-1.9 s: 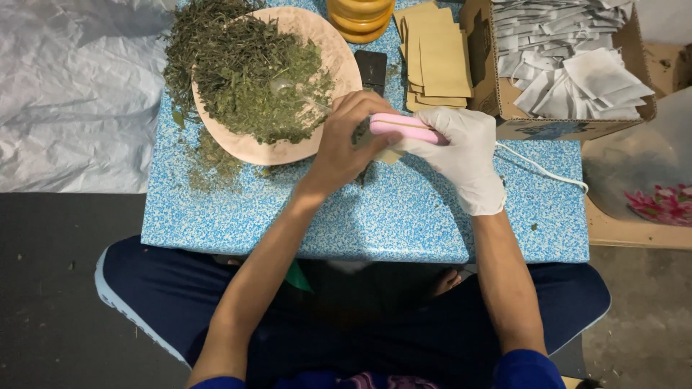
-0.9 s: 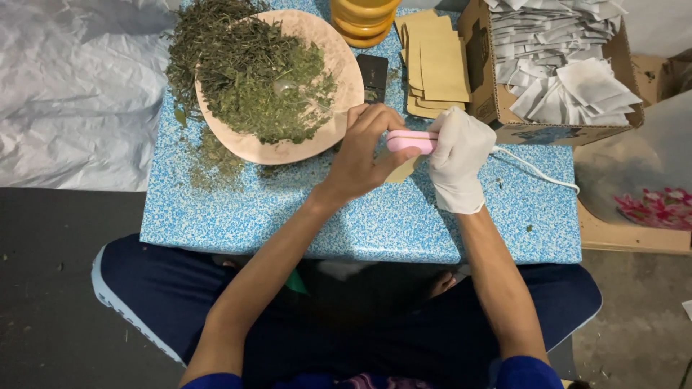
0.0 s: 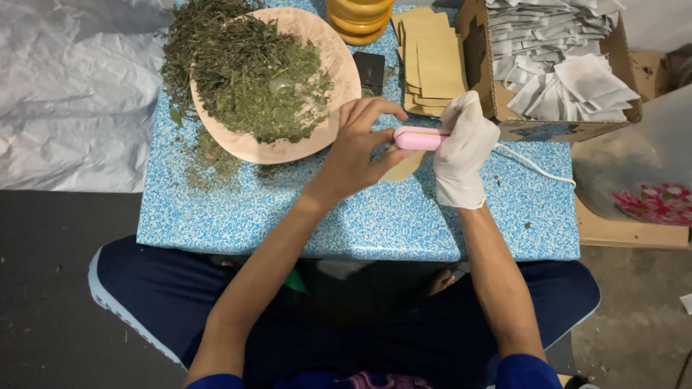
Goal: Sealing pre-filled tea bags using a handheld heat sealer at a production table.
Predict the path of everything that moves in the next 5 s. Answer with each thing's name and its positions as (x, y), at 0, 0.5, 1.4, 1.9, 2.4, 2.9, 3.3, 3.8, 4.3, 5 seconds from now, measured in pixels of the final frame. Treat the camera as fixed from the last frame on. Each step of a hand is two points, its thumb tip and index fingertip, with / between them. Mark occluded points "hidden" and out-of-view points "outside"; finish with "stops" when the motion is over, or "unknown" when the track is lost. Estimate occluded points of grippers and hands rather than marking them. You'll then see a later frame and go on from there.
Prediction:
kraft paper pouch: (402, 165) (403, 161) (403, 161) (404, 160) (403, 158) (403, 153) (402, 152) (400, 150) (398, 148) (397, 145)
left hand: (416, 151)/(393, 148) (415, 146)/(394, 149) (415, 148)/(392, 150) (415, 149)/(393, 151) (413, 147)/(391, 150) (411, 147)/(391, 147) (409, 144)/(388, 146) (408, 143)/(388, 145) (407, 140)/(384, 145) (402, 137)/(381, 142)
right hand: (470, 110)/(447, 121) (474, 108)/(452, 121) (471, 106)/(456, 121) (470, 107)/(456, 124) (466, 109)/(458, 124) (470, 111)/(458, 123) (469, 109)/(460, 120) (465, 111)/(463, 119) (478, 109)/(464, 121) (484, 110)/(469, 121)

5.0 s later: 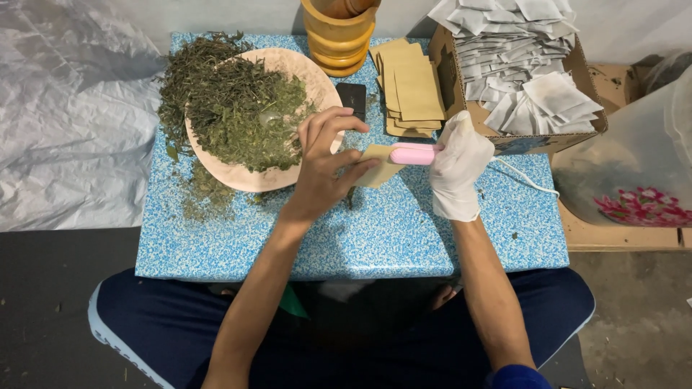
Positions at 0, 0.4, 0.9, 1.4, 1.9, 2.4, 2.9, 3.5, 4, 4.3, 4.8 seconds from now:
pink handheld heat sealer: (415, 153) (416, 152) (418, 151) (420, 150) (421, 149) (421, 150) (421, 150) (423, 150) (430, 147) (427, 146) (411, 155)
kraft paper pouch: (378, 166) (376, 164) (376, 163) (372, 161) (370, 160) (370, 160) (368, 159) (366, 159) (356, 156) (365, 159) (375, 169)
left hand: (382, 159)/(364, 165) (380, 156)/(358, 165) (379, 157)/(355, 166) (377, 157)/(353, 163) (375, 155)/(351, 161) (373, 153)/(347, 158) (371, 154)/(346, 159) (368, 151)/(346, 158) (355, 147)/(336, 155) (363, 153)/(342, 163) (375, 165)/(360, 170)
right hand: (458, 129)/(447, 140) (459, 130)/(448, 138) (458, 129)/(450, 137) (463, 128)/(453, 134) (463, 127)/(455, 132) (463, 129)/(454, 131) (464, 130)/(454, 134) (460, 129)/(455, 134) (467, 129)/(458, 137) (458, 133)/(456, 140) (438, 138)/(438, 147)

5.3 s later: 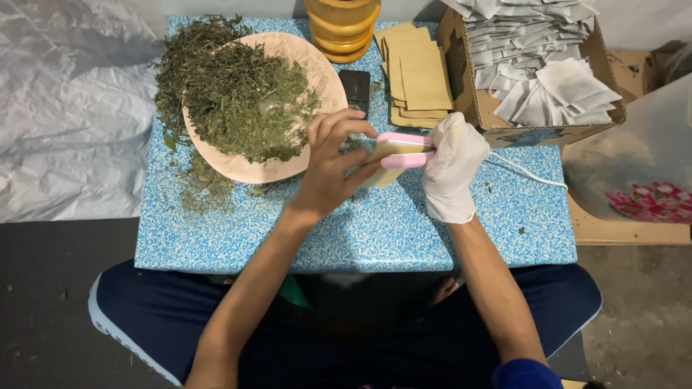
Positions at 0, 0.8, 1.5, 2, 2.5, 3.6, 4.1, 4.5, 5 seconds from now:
left hand: (388, 161)/(370, 164) (392, 162)/(375, 167) (398, 168)/(378, 169) (397, 164)/(379, 168) (396, 162)/(385, 163) (395, 157)/(378, 167) (393, 155)/(375, 164) (389, 153)/(372, 162) (386, 154)/(370, 160)
right hand: (455, 131)/(437, 145) (457, 136)/(435, 147) (459, 137)/(434, 150) (443, 123)/(436, 143) (452, 125)/(436, 142) (461, 124)/(440, 137) (463, 124)/(442, 137) (466, 121)/(441, 138) (469, 122)/(445, 137)

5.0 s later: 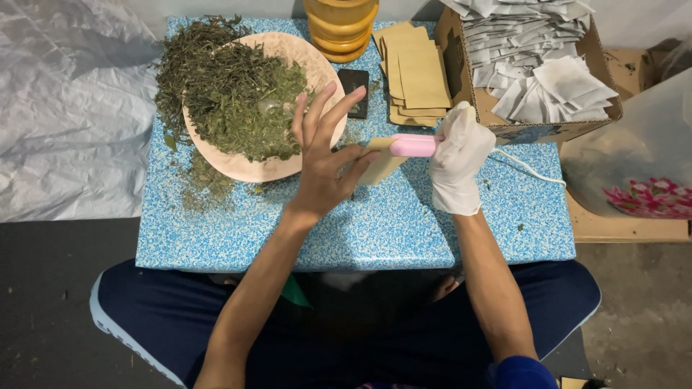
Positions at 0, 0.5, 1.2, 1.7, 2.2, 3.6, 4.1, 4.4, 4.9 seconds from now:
pink handheld heat sealer: (416, 145) (420, 143) (425, 141) (428, 138) (429, 137) (396, 166) (397, 167) (393, 168) (428, 146)
kraft paper pouch: (381, 162) (375, 160) (371, 158) (369, 156) (352, 146) (361, 166) (378, 152) (377, 151) (359, 138)
left hand: (385, 152)/(370, 158) (377, 148)/(360, 155) (370, 145)/(353, 154) (366, 144)/(348, 153) (334, 132)/(344, 135) (373, 163)/(391, 153) (376, 163)/(381, 145) (380, 156)/(380, 147) (341, 126)/(352, 128)
right hand: (467, 119)/(444, 134) (466, 118)/(451, 131) (464, 117)/(454, 126) (469, 116)/(455, 127) (472, 121)/(455, 132) (418, 126)/(403, 151) (415, 129)/(403, 156) (404, 135)/(407, 158) (460, 146)/(422, 134)

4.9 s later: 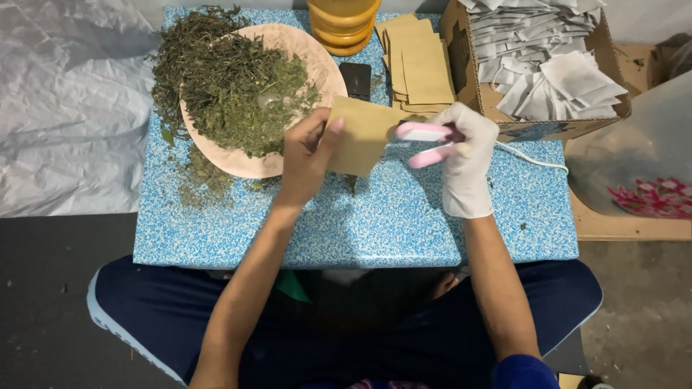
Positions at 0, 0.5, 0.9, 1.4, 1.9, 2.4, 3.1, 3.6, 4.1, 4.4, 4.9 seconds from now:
pink handheld heat sealer: (431, 144) (431, 135) (430, 128) (408, 139) (407, 143) (391, 155) (391, 154) (400, 144) stops
kraft paper pouch: (360, 135) (364, 138) (378, 150) (383, 158) (386, 163) (379, 173) (378, 172) (382, 170) stops
left hand: (342, 122)/(354, 124) (345, 125)/(358, 127) (370, 138)/(377, 142) (379, 146)/(388, 150) (385, 159)/(387, 145) (395, 168)/(389, 149) (396, 164)/(392, 148) (385, 156)/(371, 160) (392, 151)/(376, 157) stops
right hand: (465, 144)/(425, 132) (412, 177)/(441, 91) (452, 132)/(441, 115) (425, 128)/(425, 132) (431, 128)/(423, 137) (411, 151)/(405, 135) (415, 149)/(412, 156) (431, 129)/(422, 149) stops

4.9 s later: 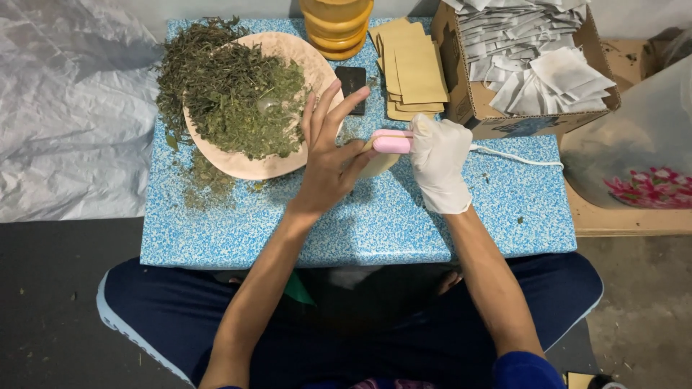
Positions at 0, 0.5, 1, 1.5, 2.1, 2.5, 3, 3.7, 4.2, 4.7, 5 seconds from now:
pink handheld heat sealer: (396, 142) (397, 140) (398, 140) (397, 140) (397, 140) (398, 139) (408, 135) (432, 126) (427, 123) (420, 117) (404, 127)
kraft paper pouch: (378, 161) (377, 161) (376, 160) (375, 160) (375, 161) (373, 159) (357, 148) (346, 142) (360, 150) stops
left hand: (386, 147)/(370, 156) (384, 147)/(370, 155) (382, 146)/(370, 152) (381, 146)/(369, 151) (380, 146)/(369, 151) (376, 145)/(369, 147) (351, 136)/(346, 150) (333, 132)/(336, 145) (349, 135)/(346, 146) (350, 137)/(350, 141) (351, 137)/(358, 134)
right hand: (422, 125)/(416, 141) (423, 124)/(415, 140) (422, 123)/(414, 137) (427, 120)/(414, 140) (429, 121)/(416, 141) (429, 119)/(416, 140) (437, 118)/(426, 136) (461, 113)/(446, 126) (408, 125)/(436, 135) (405, 148)/(423, 97) (377, 154)/(396, 108)

